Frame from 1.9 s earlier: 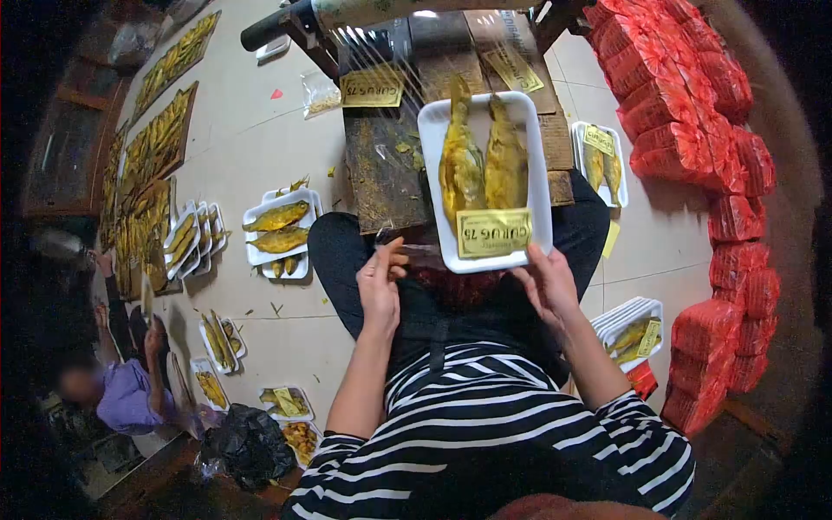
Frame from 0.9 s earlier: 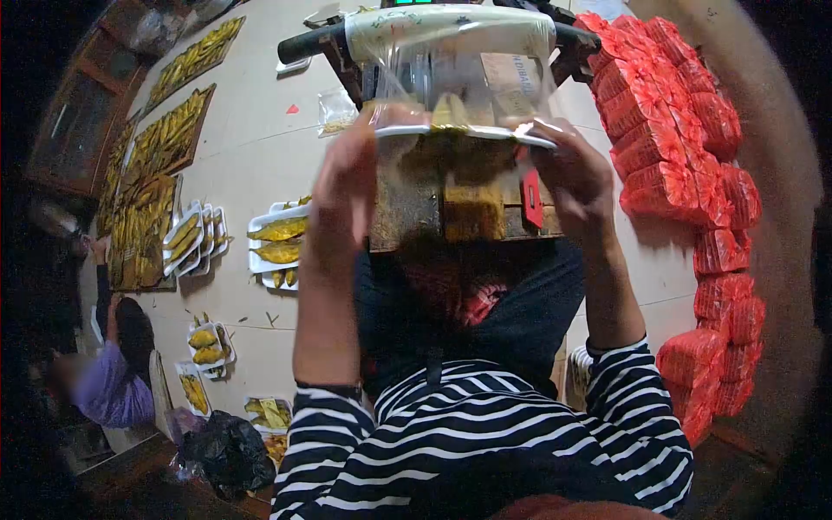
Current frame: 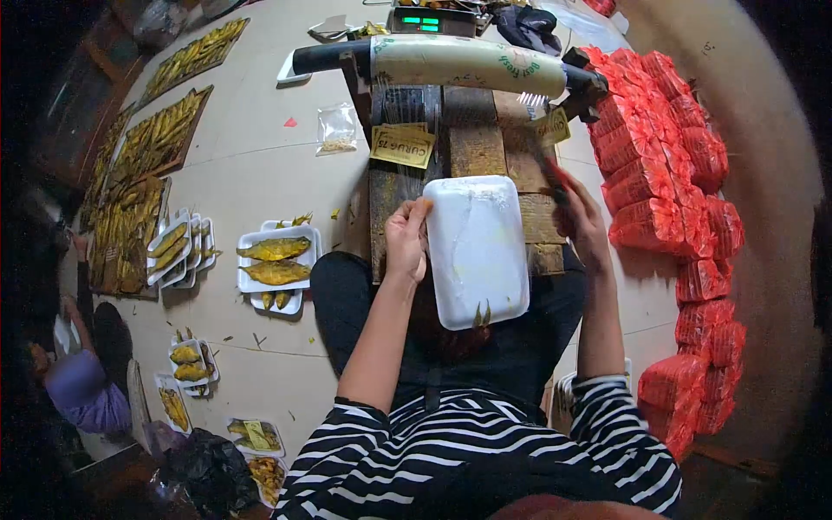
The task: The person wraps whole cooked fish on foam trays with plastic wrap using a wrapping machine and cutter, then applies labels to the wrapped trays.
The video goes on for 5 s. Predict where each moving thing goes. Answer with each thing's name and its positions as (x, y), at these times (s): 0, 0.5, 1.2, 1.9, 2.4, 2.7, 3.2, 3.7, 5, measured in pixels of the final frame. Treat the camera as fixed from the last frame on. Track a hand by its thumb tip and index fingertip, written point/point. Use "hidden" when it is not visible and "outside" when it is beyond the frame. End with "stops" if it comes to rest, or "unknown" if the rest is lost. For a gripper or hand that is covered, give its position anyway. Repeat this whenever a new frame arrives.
foam tray with two fish: (476, 252) (479, 247) (518, 260) (613, 398) (631, 392) (623, 385) hidden hidden hidden
foam tray with two fish: (277, 260) (277, 260) (277, 260) (277, 260) (277, 260) (275, 258) (271, 263) (369, 216) (483, 214)
red utility knife: (554, 175) (581, 199) (529, 214) stops
yellow paper label: hidden hidden hidden hidden hidden hidden (541, 147) (529, 144) (497, 248)
left hand: (422, 202)/(425, 208) (405, 208)/(412, 216) (442, 216)/(418, 197) (531, 270)/(530, 259) (284, 270)/(284, 273) (292, 272)/(294, 275) (282, 293)/(280, 289) (348, 283)/(340, 271) (403, 56)/(409, 55)
right hand: (562, 197)/(550, 180) (594, 207)/(575, 195) (431, 188)/(425, 177) (641, 396)/(637, 392) (601, 388)/(595, 387) (597, 385)/(592, 383) (571, 165)/(572, 149) (557, 149)/(557, 144) (525, 219)/(524, 206)

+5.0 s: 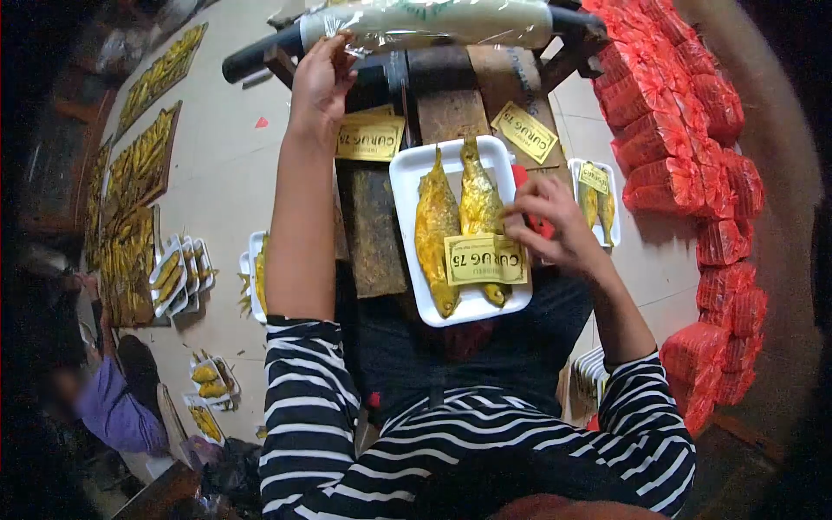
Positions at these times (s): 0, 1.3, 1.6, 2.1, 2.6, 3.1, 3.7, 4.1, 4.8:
foam tray with two fish: (459, 230) (463, 248) (471, 260) (474, 295) (469, 315) (460, 304) (469, 282) (468, 269) (472, 286)
red utility knife: (525, 192) (525, 192) (525, 192) (525, 192) (525, 192) (525, 192) (448, 183) (598, 183) (548, 197)
yellow paper label: (485, 259) (476, 263) (485, 278) (482, 317) (479, 330) hidden hidden hidden hidden
left hand: (339, 39)/(347, 36) (440, 320)/(439, 308) (441, 331)/(441, 325) (427, 332)/(455, 322) (445, 316)/(412, 258) (405, 188)/(415, 195) (394, 219)/(403, 221) (379, 226)/(390, 231) (425, 236)/(394, 214)
right hand: (517, 221)/(515, 204) (556, 287)/(541, 276) (531, 312)/(502, 303) (496, 342)/(489, 332) (533, 235)/(519, 206) (546, 337)/(521, 344) (485, 212)/(451, 189) (601, 202)/(582, 185) (412, 204)/(399, 187)

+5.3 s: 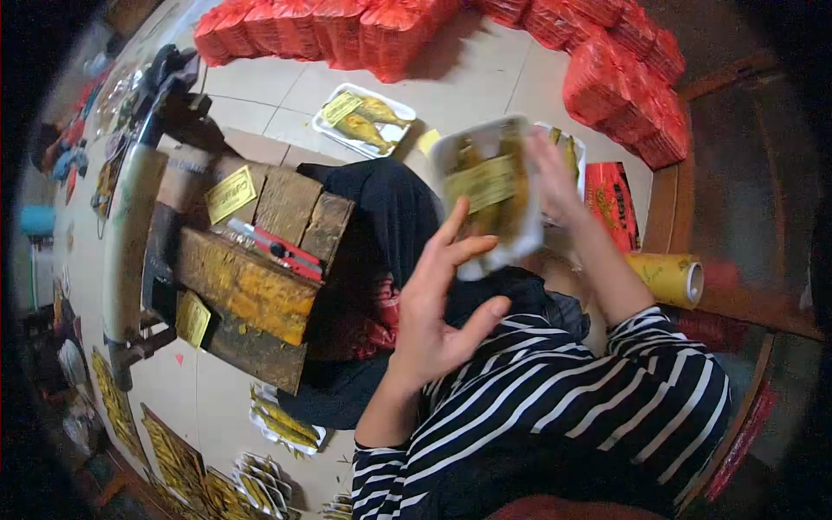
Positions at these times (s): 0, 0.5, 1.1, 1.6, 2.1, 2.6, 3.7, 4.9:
foam tray with two fish: (487, 195) (561, 176) hidden hidden hidden hidden (528, 189) (528, 189)
foam tray with two fish: (286, 421) (286, 421) (291, 413) (255, 425) (270, 304) (272, 299) (264, 309) (326, 317)
yellow paper label: (484, 183) (556, 155) hidden hidden hidden hidden (505, 202) (505, 202)
yellow paper label: (230, 194) (230, 194) (230, 194) (220, 202) (301, 341) (316, 316) (315, 317) (379, 335)
left hand: (499, 297)/(479, 238) (284, 312)/(277, 295) (298, 459)/(303, 450) (287, 467)/(287, 461) (295, 377)/(299, 363) (144, 294)/(140, 292) (342, 410)/(343, 407) (368, 354)/(365, 338)
right hand: (529, 144)/(518, 136) (585, 138)/(590, 132) (236, 178)/(217, 172) (235, 177)/(232, 171) (285, 305)/(269, 310) (288, 257)/(266, 257) (363, 250)/(386, 267) (382, 315)/(379, 319)

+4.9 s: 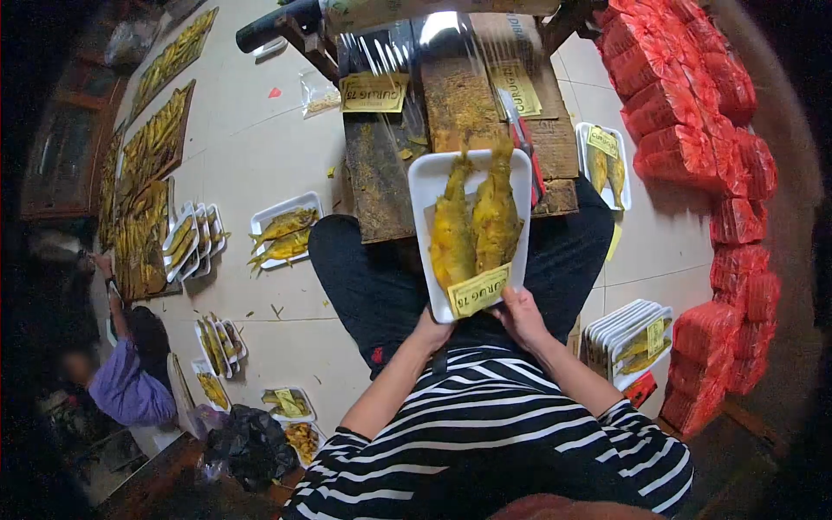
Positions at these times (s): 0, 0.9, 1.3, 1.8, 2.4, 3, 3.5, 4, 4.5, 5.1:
foam tray with two fish: (472, 234) (447, 201) (468, 193) (464, 195) (467, 186) (469, 195) (637, 231) (603, 167) (611, 160) (611, 160)
foam tray with two fish: (286, 230) (286, 230) (286, 230) (286, 230) (286, 230) (286, 230) (286, 230) (286, 230) (286, 235) (391, 165)
red utility knife: (525, 153) (523, 142) (522, 136) (414, 106) (519, 125) (531, 145) stops
yellow paper label: (478, 291) hidden hidden hidden hidden hidden (634, 275) (603, 196) hidden hidden
yellow paper label: (515, 90) (515, 90) (515, 90) (515, 90) (515, 90) (515, 90) (515, 90) (515, 90) (509, 81) (503, 148)
left hand: (451, 290)/(456, 277) (353, 81)/(375, 129) (409, 141)/(408, 129) (390, 143)/(401, 140) (378, 157)/(389, 154) (456, 161)/(422, 119) (631, 327)/(657, 310) (296, 231)/(293, 228) (313, 253)/(315, 251) (361, 239)/(365, 226)
right hand: (506, 286)/(492, 283) (547, 266)/(526, 242) (531, 157)/(536, 137) (439, 125)/(404, 104) (540, 149)/(531, 128) (505, 120)/(496, 110) (666, 238)/(658, 234) (632, 170)/(634, 169) (517, 86)/(531, 67) (515, 144)/(498, 92)

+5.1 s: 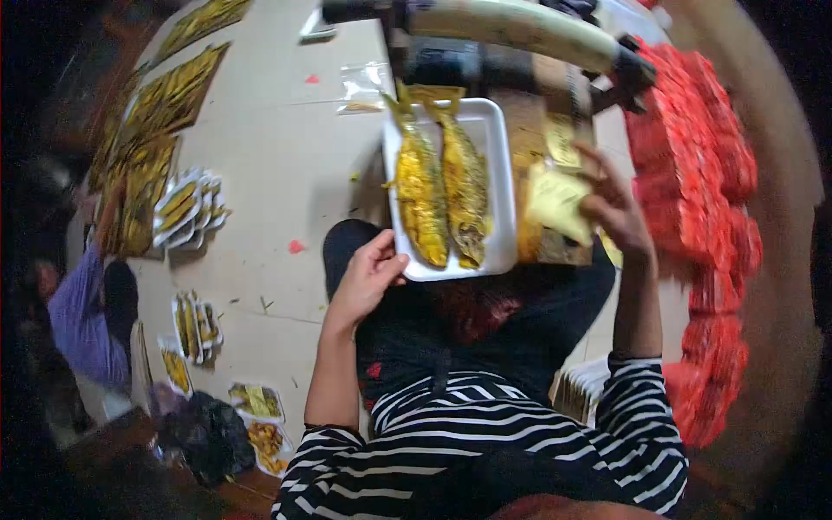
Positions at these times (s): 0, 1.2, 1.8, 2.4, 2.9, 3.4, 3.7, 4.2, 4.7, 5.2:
foam tray with two fish: (449, 188) (512, 213) (512, 213) (511, 232) (498, 269) (524, 247) (519, 243) (508, 243) (509, 244) (506, 233)
red utility knife: (567, 200) (567, 200) (567, 200) (567, 200) (567, 200) (568, 196) (569, 194) (571, 191) (521, 164) (561, 188)
yellow paper label: (559, 201) (523, 263) (523, 263) (527, 282) (501, 313) (532, 319) hidden hidden hidden hidden
left hand: (406, 254)/(410, 242) (457, 29)/(464, 31) (452, 310)/(456, 316) (458, 296)/(460, 290) (464, 306)/(474, 301) (521, 250)/(492, 172) (504, 126)/(495, 165) (471, 188)/(468, 181) (456, 187)/(461, 193) (436, 190)/(447, 193)
right hand: (576, 202)/(571, 153) (588, 77)/(584, 74) (567, 304)/(553, 316) (555, 300)/(535, 290) (505, 328)/(503, 321) (595, 214)/(594, 177) (590, 337)/(574, 303) (578, 200)/(586, 180) (565, 184)/(539, 164) (575, 209)/(573, 194)

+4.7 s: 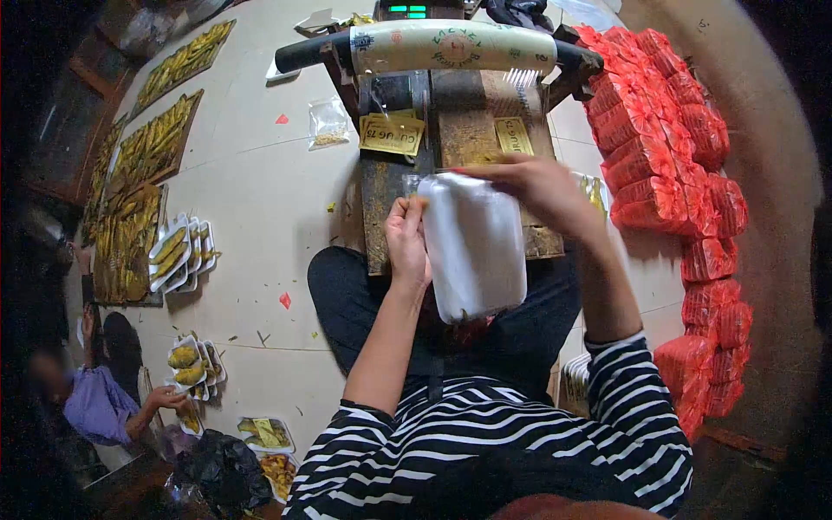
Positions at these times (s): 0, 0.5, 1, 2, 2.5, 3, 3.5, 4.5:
foam tray with two fish: (473, 247) (473, 238) (464, 258) (639, 381) (640, 382) (634, 377) (636, 376) (645, 366)
red utility knife: (471, 170) (520, 186) (526, 195) stops
left hand: (413, 201)/(418, 206) (398, 208)/(409, 209) (460, 212)/(431, 180) (601, 372)/(600, 371) (610, 381)/(608, 376) (599, 380)/(598, 372) (605, 373)/(601, 368) (581, 373)/(584, 371)
right hand: (509, 179)/(483, 166) (532, 203)/(528, 189) (464, 193)/(458, 172) (615, 377)/(611, 373) (654, 395)/(652, 393) (649, 390)/(645, 391) (648, 387)/(651, 386) (605, 386)/(628, 374)

